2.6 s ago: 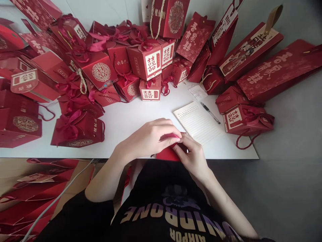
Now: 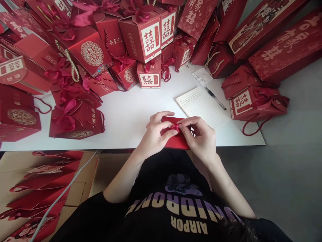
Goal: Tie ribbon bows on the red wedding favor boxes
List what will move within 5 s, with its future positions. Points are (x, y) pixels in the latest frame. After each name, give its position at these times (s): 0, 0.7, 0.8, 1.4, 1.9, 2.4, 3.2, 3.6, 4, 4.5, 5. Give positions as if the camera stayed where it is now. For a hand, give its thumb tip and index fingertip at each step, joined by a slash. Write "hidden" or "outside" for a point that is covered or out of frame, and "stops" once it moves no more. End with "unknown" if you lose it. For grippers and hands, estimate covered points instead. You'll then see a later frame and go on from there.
left hand: (178, 131)/(177, 133) (174, 126)/(173, 138) (173, 126)/(171, 139) (166, 123)/(167, 132) (167, 137)/(169, 139) (169, 141)/(169, 146) (176, 134)/(169, 136) (172, 130)/(168, 134) (169, 131)/(182, 129) (170, 129)/(176, 118) (164, 129)/(155, 138)
right hand: (182, 126)/(181, 129) (181, 137)/(178, 134) (182, 136)/(178, 135) (196, 140)/(190, 139) (190, 141)/(194, 153) (182, 137)/(186, 143) (180, 140)/(183, 140) (182, 138)/(184, 144) (179, 144)/(182, 150) (178, 136)/(185, 146) (181, 136)/(185, 145)

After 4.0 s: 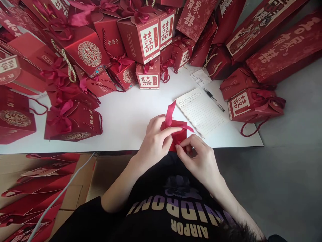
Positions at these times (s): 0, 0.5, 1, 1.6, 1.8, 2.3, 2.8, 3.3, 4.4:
red favor box with satin ribbon: (175, 136) (174, 136) (172, 135) (173, 136) (173, 136) (172, 137) (160, 132) (154, 127) (153, 125)
left hand: (168, 133)/(181, 130) (169, 131)/(175, 120) (163, 131)/(155, 140) (160, 129)/(153, 140) (159, 128)/(153, 139) (169, 141)/(164, 127) (144, 118)/(145, 112) (152, 124)/(155, 118) (155, 120)/(162, 119)
right hand: (179, 146)/(182, 152) (178, 138)/(185, 148) (180, 137)/(185, 147) (188, 134)/(192, 144) (186, 135)/(193, 143) (186, 140)/(184, 142) (179, 134)/(177, 141) (167, 147)/(169, 154) (176, 142)/(172, 145)

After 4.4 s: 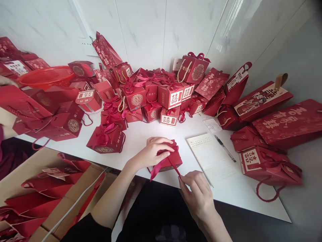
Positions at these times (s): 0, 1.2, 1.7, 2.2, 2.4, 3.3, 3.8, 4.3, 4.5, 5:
left hand: (169, 153)/(175, 153) (160, 146)/(155, 154) (156, 150)/(154, 162) (157, 151)/(153, 161) (157, 153)/(151, 164) (166, 158)/(167, 160) (167, 156)/(168, 158) stops
right hand: (184, 179)/(180, 182) (176, 145)/(183, 158) (180, 151)/(183, 163) (182, 151)/(184, 163) (182, 159)/(187, 172) (166, 174)/(162, 174) (162, 172)/(158, 172) (162, 174)/(160, 175) (162, 176)/(160, 177) (171, 190)/(167, 186)

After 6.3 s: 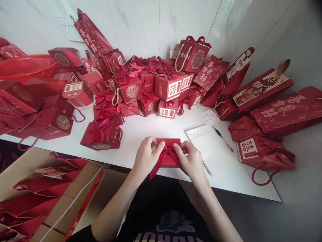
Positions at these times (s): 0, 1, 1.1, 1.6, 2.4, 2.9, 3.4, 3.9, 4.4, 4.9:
red favor box with satin ribbon: (168, 153) (169, 144) (168, 142) (171, 145) (172, 155) (172, 156) (173, 158) (172, 156) (171, 159) (172, 161)
left hand: (162, 142)/(157, 148) (162, 144)/(159, 152) (163, 142)/(161, 150) (168, 142)/(170, 142) (169, 154)/(169, 156) (169, 154)/(169, 157) (171, 155)/(170, 158) (159, 142)/(159, 140) (163, 147)/(158, 153) (159, 150)/(158, 160)
right hand: (175, 143)/(179, 153) (189, 150)/(190, 146) (171, 163)/(169, 152) (171, 165)/(165, 163) (168, 179)/(163, 178) (176, 185)/(171, 180) (189, 167)/(195, 180) (195, 147)/(194, 151) (180, 152)/(184, 159) (184, 153)/(188, 163)

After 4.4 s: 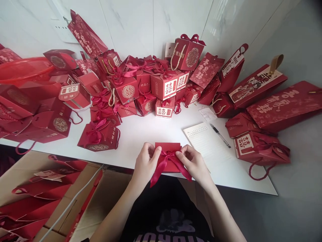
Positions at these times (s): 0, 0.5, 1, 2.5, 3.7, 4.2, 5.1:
red favor box with satin ribbon: (168, 157) (169, 159) (172, 158) (196, 145) (156, 178) (155, 174) (102, 194)
left hand: (160, 146)/(155, 152) (156, 149)/(156, 159) (159, 147)/(158, 156) (141, 156)/(148, 143) (101, 140)/(111, 133) (144, 173)/(143, 153) (101, 237)/(109, 233)
right hand: (176, 151)/(182, 158) (181, 151)/(185, 161) (193, 150)/(193, 156) (207, 145)/(189, 138) (182, 166)/(161, 172) (166, 180)/(183, 161) (126, 202)/(131, 172)

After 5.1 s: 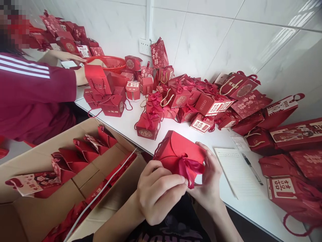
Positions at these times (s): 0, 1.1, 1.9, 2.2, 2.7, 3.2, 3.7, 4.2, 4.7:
red favor box with satin ribbon: (180, 158) (174, 150) (181, 160) (179, 165) (162, 173) (107, 238) (64, 156) (111, 140) (105, 151)
left hand: (179, 184)/(188, 183) (143, 139)/(149, 137) (173, 152)/(170, 141) (150, 137)/(165, 146) (159, 194)/(147, 151) outside/(112, 209) (10, 168)/(64, 155) (71, 142)/(113, 134) (62, 150)/(101, 148)
right hand: (178, 177)/(207, 151) (176, 150)/(163, 152) (187, 154)/(172, 159) (186, 157)/(172, 163) (168, 188)/(171, 155) (154, 220)/(136, 187) (138, 175)/(133, 158) (143, 132)/(143, 122) (151, 135)/(137, 136)

